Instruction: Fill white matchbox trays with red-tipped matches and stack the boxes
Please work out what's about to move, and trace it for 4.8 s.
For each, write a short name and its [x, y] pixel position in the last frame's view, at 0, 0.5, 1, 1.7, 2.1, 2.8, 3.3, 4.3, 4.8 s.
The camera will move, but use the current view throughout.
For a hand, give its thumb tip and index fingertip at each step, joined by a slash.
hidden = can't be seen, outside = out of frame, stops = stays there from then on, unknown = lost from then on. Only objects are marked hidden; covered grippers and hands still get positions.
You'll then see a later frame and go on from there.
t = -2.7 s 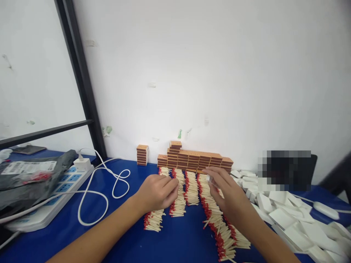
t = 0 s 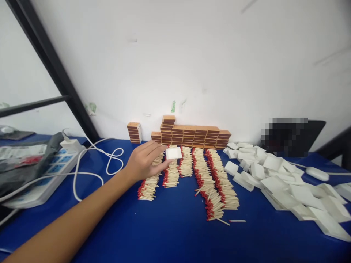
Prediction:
white matchbox tray: [173, 153] [172, 147] [172, 151] [176, 155] [175, 157] [183, 167] [184, 166] [184, 159] [175, 149]
pinch of red-tipped matches: hidden hidden hidden hidden [192, 165] [185, 166] [185, 165] [188, 158] hidden
left hand: [169, 158]/[170, 147] [166, 153]/[167, 144] [169, 157]/[167, 147] [173, 162]/[172, 152] [173, 163]/[172, 153] [183, 174]/[181, 162] [182, 175]/[183, 162] [179, 168]/[179, 155] [174, 158]/[170, 146]

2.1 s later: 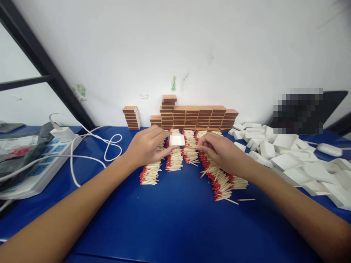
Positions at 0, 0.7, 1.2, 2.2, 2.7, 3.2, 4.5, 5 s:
white matchbox tray: [177, 140] [187, 150] [187, 148] [186, 142] [176, 132] [179, 137] [188, 149] [183, 141]
pinch of red-tipped matches: [195, 148] [188, 149] [188, 148] [190, 140] hidden hidden hidden hidden
left hand: [175, 147]/[173, 136] [186, 158]/[183, 145] [185, 159]/[185, 144] [182, 152]/[180, 138] [175, 141]/[170, 129] [177, 146]/[174, 133] [188, 162]/[185, 146] [180, 149]/[177, 137]
right hand: [197, 145]/[202, 150] [191, 149]/[194, 153] [192, 148]/[196, 152] [197, 142]/[199, 146] [198, 160]/[200, 164] [198, 154]/[203, 159] [194, 156]/[183, 158] [197, 157]/[197, 158]

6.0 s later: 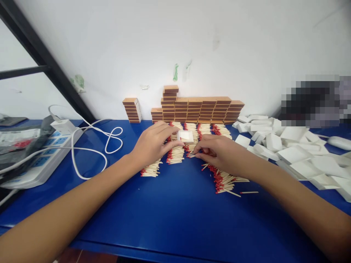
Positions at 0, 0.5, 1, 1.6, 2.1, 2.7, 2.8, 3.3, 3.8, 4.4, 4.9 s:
white matchbox tray: [185, 136] [185, 137] [188, 142] [188, 137] [184, 132] [185, 134] [185, 134] [189, 143] [188, 143] [185, 134] [185, 134]
pinch of red-tipped matches: [192, 154] [196, 150] [192, 141] [190, 136] hidden hidden hidden hidden hidden hidden hidden
pinch of red-tipped matches: hidden hidden hidden hidden hidden [194, 154] [194, 151] [192, 140] [193, 142] hidden hidden
left hand: [184, 145]/[179, 134] [184, 146]/[178, 134] [190, 151]/[189, 137] [186, 146]/[182, 132] [182, 141]/[178, 128] [184, 144]/[179, 130] [184, 145]/[179, 131] [194, 157]/[189, 139] [192, 155]/[188, 138] [185, 144]/[179, 131] [185, 144]/[180, 132]
right hand: [198, 154]/[195, 156] [198, 149]/[202, 154] [198, 139]/[197, 143] [203, 137]/[202, 141] [196, 154]/[195, 157] [197, 151]/[200, 156] [197, 149]/[202, 153] [196, 139]/[199, 143] [198, 140]/[199, 145] [196, 152]/[197, 154] [197, 152]/[200, 156]

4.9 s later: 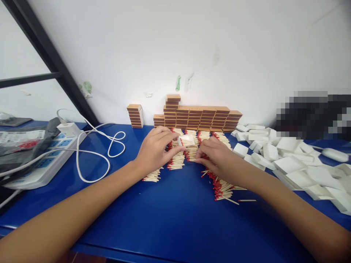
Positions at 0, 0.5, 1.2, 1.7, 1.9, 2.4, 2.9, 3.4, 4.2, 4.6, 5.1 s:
white matchbox tray: [187, 140] [186, 142] [187, 142] [187, 142] [187, 142] [186, 143] [190, 144] [191, 147] [187, 140] stops
pinch of red-tipped matches: hidden hidden [194, 162] [193, 164] [192, 166] [194, 148] [196, 140] [193, 146] hidden hidden hidden
left hand: [186, 149]/[182, 137] [186, 150]/[180, 139] [187, 150]/[182, 139] [187, 151]/[182, 139] [187, 151]/[182, 139] [187, 151]/[181, 139] [190, 155]/[186, 141] [193, 158]/[189, 142] [186, 148]/[181, 137] stops
right hand: [198, 157]/[200, 161] [200, 148]/[204, 157] [197, 162]/[199, 164] [197, 161]/[198, 166] [198, 161]/[198, 167] [201, 147]/[201, 151] [203, 140]/[203, 144] [199, 145]/[198, 149] [197, 159]/[199, 162] [197, 161]/[199, 164] [197, 160]/[200, 165]

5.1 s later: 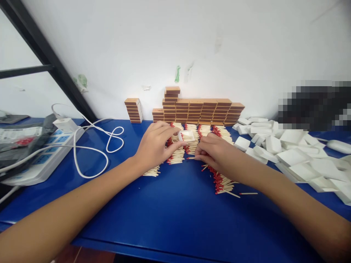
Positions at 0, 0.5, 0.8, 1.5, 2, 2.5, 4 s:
white matchbox tray: [187, 136] [187, 136] [186, 136] [189, 140] [189, 143] [186, 134] [190, 141]
pinch of red-tipped matches: [191, 159] [190, 159] [191, 161] [195, 141] [192, 142] hidden hidden
left hand: [187, 145]/[181, 133] [186, 144]/[181, 133] [187, 145]/[181, 133] [190, 150]/[185, 137] [192, 153]/[189, 138] [185, 142]/[180, 131] [192, 150]/[189, 136]
right hand: [196, 154]/[200, 160] [195, 156]/[199, 162] [196, 158]/[199, 162] [202, 139]/[204, 143] [199, 140]/[200, 144] [195, 152]/[197, 155] [202, 135]/[201, 141]

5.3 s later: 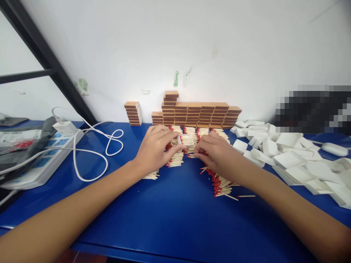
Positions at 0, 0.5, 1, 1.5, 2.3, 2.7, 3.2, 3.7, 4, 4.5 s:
pinch of red-tipped matches: hidden [193, 161] [193, 161] [193, 161] [193, 161] [193, 161] [192, 162] [192, 162] [191, 150] [190, 155]
right hand: [196, 151]/[199, 157] [196, 156]/[199, 161] [197, 154]/[199, 159] [197, 155]/[197, 160] [195, 156]/[194, 161] [196, 155]/[195, 161] [194, 160]/[194, 163] [193, 158]/[196, 162] [198, 147]/[200, 151] [195, 157]/[199, 156]

